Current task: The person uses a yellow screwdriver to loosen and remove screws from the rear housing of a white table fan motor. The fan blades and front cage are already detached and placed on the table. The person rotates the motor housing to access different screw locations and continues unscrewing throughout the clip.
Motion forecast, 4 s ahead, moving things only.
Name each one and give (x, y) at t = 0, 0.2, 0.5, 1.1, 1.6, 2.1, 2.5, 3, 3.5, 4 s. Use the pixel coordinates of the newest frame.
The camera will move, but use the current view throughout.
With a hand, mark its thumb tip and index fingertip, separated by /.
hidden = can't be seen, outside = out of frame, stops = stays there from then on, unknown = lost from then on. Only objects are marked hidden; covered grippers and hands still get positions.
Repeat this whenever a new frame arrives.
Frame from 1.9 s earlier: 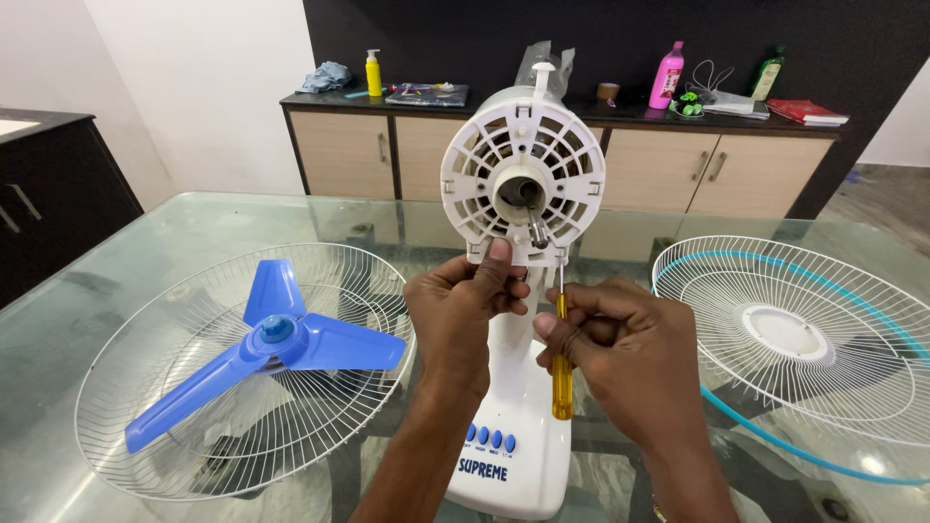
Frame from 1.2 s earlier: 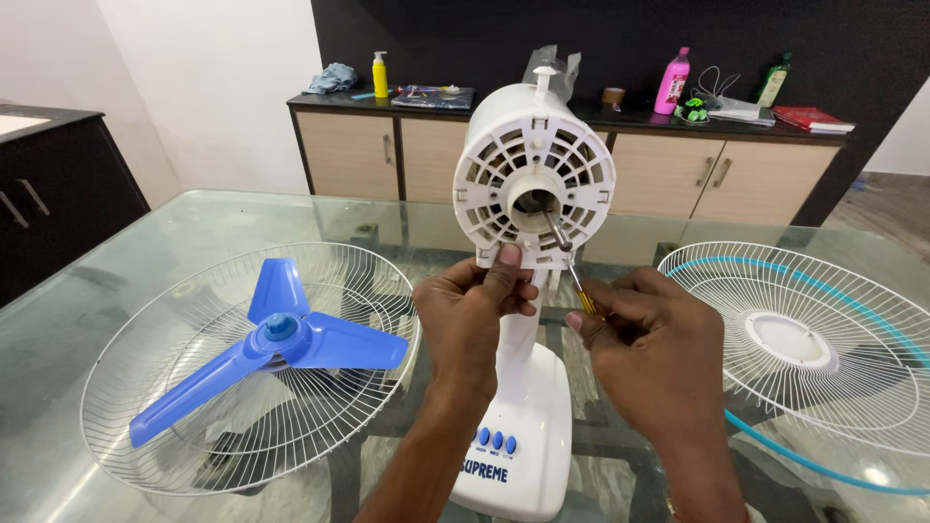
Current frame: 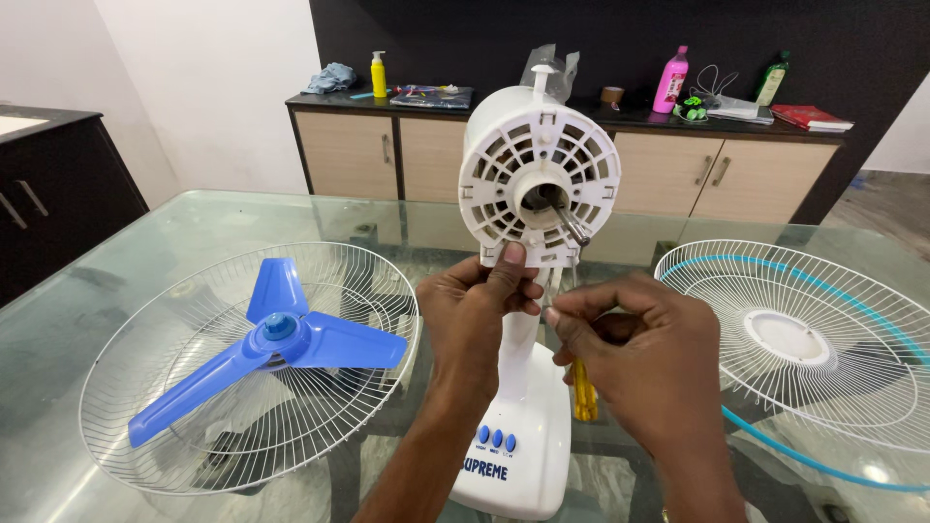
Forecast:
yellow-handled screwdriver: (581, 356) (577, 346) (582, 349) (589, 303) (571, 316) (571, 351) (564, 367) (561, 374) (615, 294) (620, 267)
white table fan motor housing: (538, 174) (533, 174) (532, 173) (526, 166) (523, 164) (519, 169) (512, 169) (513, 169) (517, 168) (547, 164)
left hand: (516, 245)/(528, 262) (512, 248)/(526, 263) (512, 247)/(525, 264) (522, 252)/(452, 240) (535, 268)/(475, 196) (554, 263)/(466, 187) (552, 264)/(446, 188) (542, 252)/(445, 180) (537, 262)/(452, 181) (520, 271)/(453, 167)
right hand: (555, 317)/(562, 306) (552, 317)/(553, 305) (558, 317)/(567, 312) (567, 304)/(606, 219) (557, 309)/(567, 232) (557, 308)/(567, 235) (539, 297)/(556, 235) (535, 310)/(554, 239) (611, 311)/(616, 285) (590, 276)/(592, 249)

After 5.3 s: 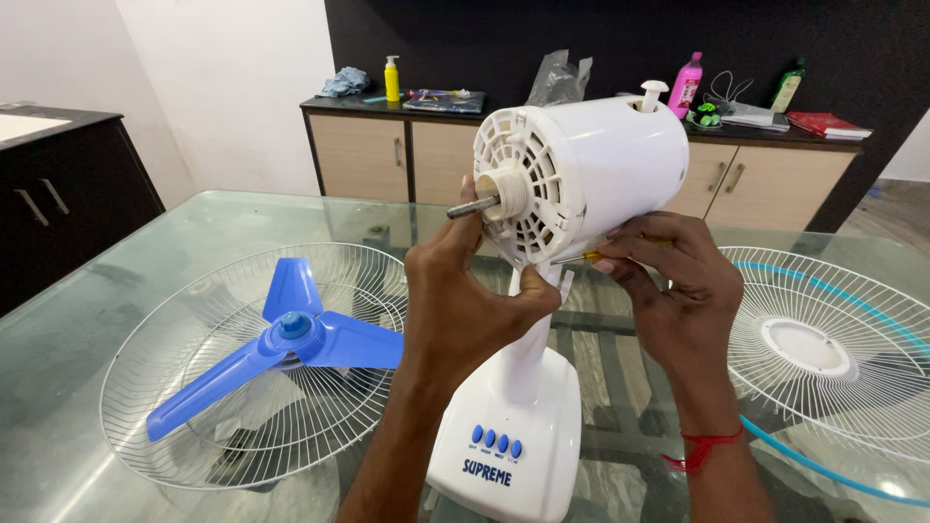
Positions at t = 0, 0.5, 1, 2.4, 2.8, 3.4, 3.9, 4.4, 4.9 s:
yellow-handled screwdriver: (599, 257) (617, 263) (618, 273) (705, 264) (650, 240) (691, 249) (661, 295) (625, 317) (619, 317)
white table fan motor housing: (578, 171) (595, 176) (594, 178) (604, 179) (574, 179) (576, 181) (583, 174) (583, 164) (586, 164)
left hand: (538, 273)/(513, 199) (532, 277)/(515, 208) (521, 277)/(497, 198) (558, 279)/(474, 140) (572, 277)/(515, 159) (607, 240)/(502, 142) (611, 240)/(569, 117) (604, 240)/(611, 124) (600, 227)/(617, 131)
right hand: (602, 263)/(605, 243) (605, 273)/(624, 247) (605, 296)/(624, 263) (677, 269)/(684, 249) (650, 254)/(638, 237) (686, 258)/(677, 234) (645, 284)/(657, 263) (609, 300)/(618, 294) (607, 284)/(607, 288)

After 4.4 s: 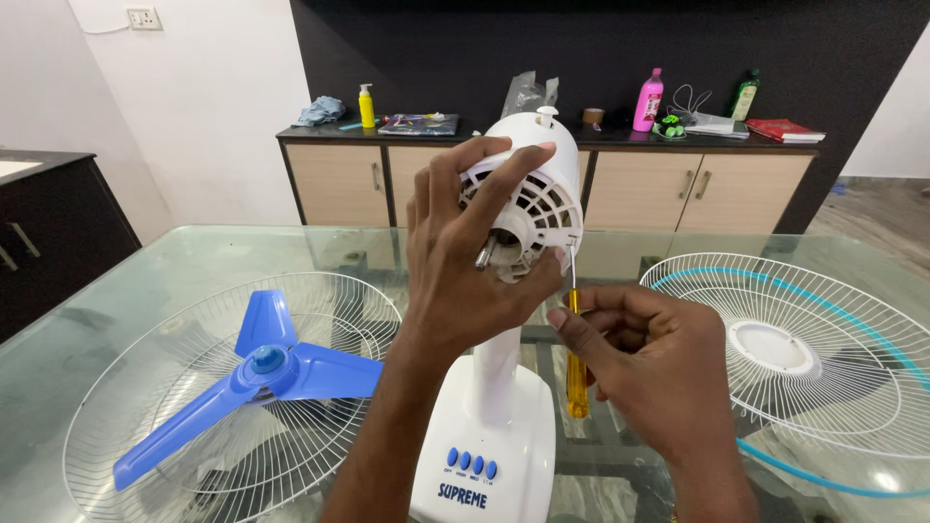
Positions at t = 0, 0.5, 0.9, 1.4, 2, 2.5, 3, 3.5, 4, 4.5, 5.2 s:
yellow-handled screwdriver: (575, 334) (567, 335) (567, 337) (541, 325) (564, 319) (557, 324) (545, 341) (541, 343) (542, 356) (558, 346) (581, 332)
left hand: (549, 261)/(540, 155) (543, 250)/(545, 162) (537, 246)/(543, 165) (537, 245)/(542, 168) (534, 245)/(538, 157) (554, 255)/(529, 151) (543, 256)/(512, 154) (550, 252)/(503, 154) (559, 245)/(432, 179) (559, 241)/(453, 154) (556, 260)/(560, 164)
right hand: (558, 319)/(568, 311) (553, 304)/(557, 307) (558, 297)/(559, 294) (528, 307)/(533, 291) (540, 308)/(548, 288) (546, 312)/(558, 274) (532, 314)/(545, 287) (540, 319)/(552, 287) (550, 313)/(558, 296) (562, 308)/(570, 292) (567, 303)/(571, 289)

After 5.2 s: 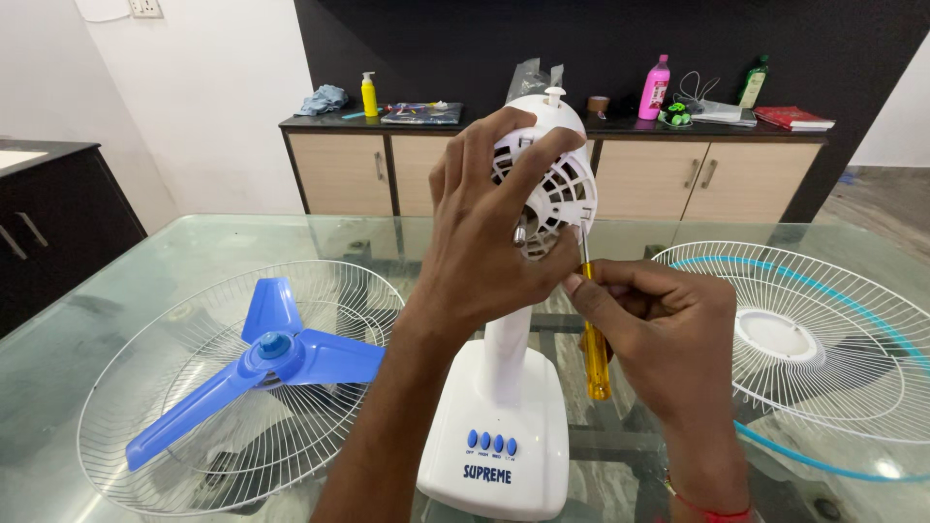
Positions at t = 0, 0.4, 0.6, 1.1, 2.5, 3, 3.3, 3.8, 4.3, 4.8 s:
yellow-handled screwdriver: (591, 312) (583, 309) (577, 307) (558, 306) (569, 313) (563, 322) (562, 323) (630, 316) (636, 251) (623, 242)
left hand: (566, 241)/(573, 142) (558, 245)/(569, 153) (544, 245)/(568, 149) (549, 241)/(568, 151) (578, 237)/(553, 151) (572, 230)/(547, 142) (572, 224)/(532, 148) (572, 234)/(534, 149) (563, 228)/(457, 141) (544, 236)/(445, 124)
right hand: (578, 284)/(582, 270) (565, 275)/(572, 271) (565, 277)/(568, 273) (569, 266)/(556, 259) (561, 288)/(571, 270) (564, 285)/(579, 280) (560, 286)/(574, 269) (606, 301)/(609, 277) (611, 247)/(610, 214) (605, 247)/(607, 222)

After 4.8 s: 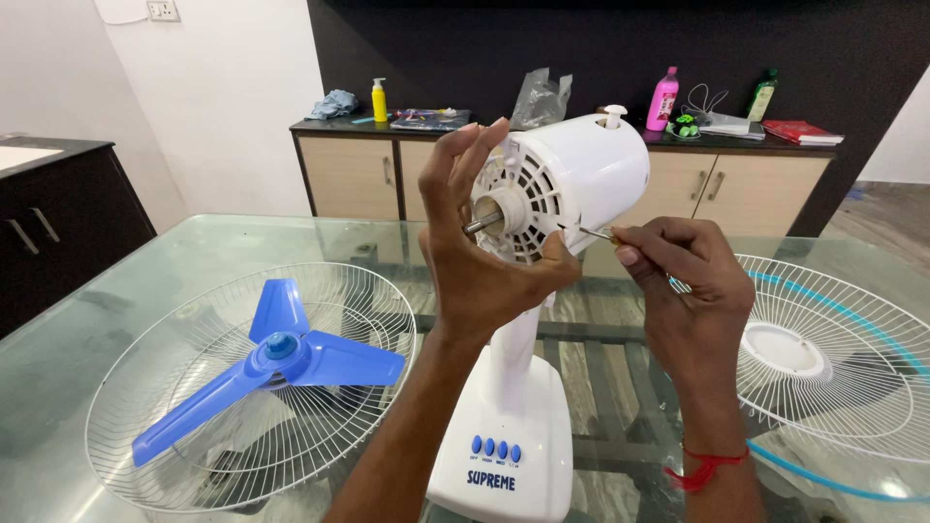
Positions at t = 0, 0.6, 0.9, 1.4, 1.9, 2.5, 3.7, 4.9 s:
yellow-handled screwdriver: (636, 248) (620, 215) (619, 214) (621, 213) (624, 209) (616, 201) (650, 243) (638, 264)
white table fan motor housing: (562, 185) (567, 183) (567, 182) (569, 179) (572, 179) (571, 182) (581, 189) (551, 188)
left hand: (559, 241)/(466, 129) (552, 240)/(522, 147) (552, 239)/(524, 145) (554, 241)/(525, 142) (556, 240)/(527, 148) (558, 238)/(530, 146) (557, 242)/(536, 151) (569, 210)/(540, 145)
right hand: (618, 253)/(621, 228) (622, 218)/(622, 201) (621, 214)/(625, 201) (618, 225)/(629, 213) (624, 213)/(634, 202) (612, 205)/(623, 196) (630, 251)/(639, 236) (626, 270)/(651, 250)

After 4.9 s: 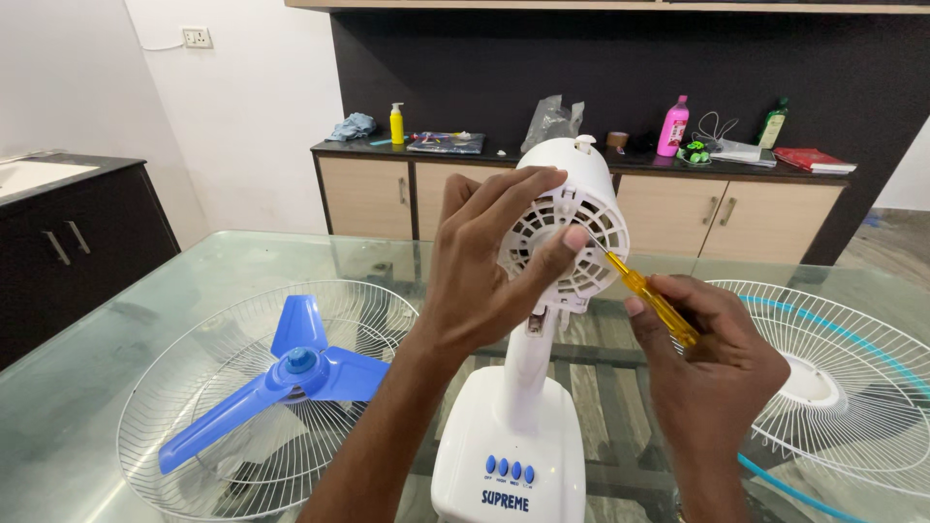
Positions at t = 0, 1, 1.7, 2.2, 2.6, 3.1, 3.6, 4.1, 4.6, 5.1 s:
yellow-handled screwdriver: (645, 292) (668, 243) (640, 250) (683, 203) (679, 201) (671, 208) (662, 216) (668, 240) (649, 256) (673, 216)
left hand: (580, 242)/(554, 182) (560, 198)/(573, 171) (563, 199)/(573, 171) (559, 201)/(569, 172) (567, 198)/(575, 175) (564, 194)/(570, 188) stops
right hand: (633, 297)/(657, 279) (655, 241)/(695, 235) (616, 250)/(658, 249) (680, 203)/(713, 188) (682, 206)/(710, 194) (686, 214)/(700, 197) (680, 228)/(693, 222) (670, 247)/(698, 240) (631, 252)/(670, 255) (684, 212)/(710, 199)

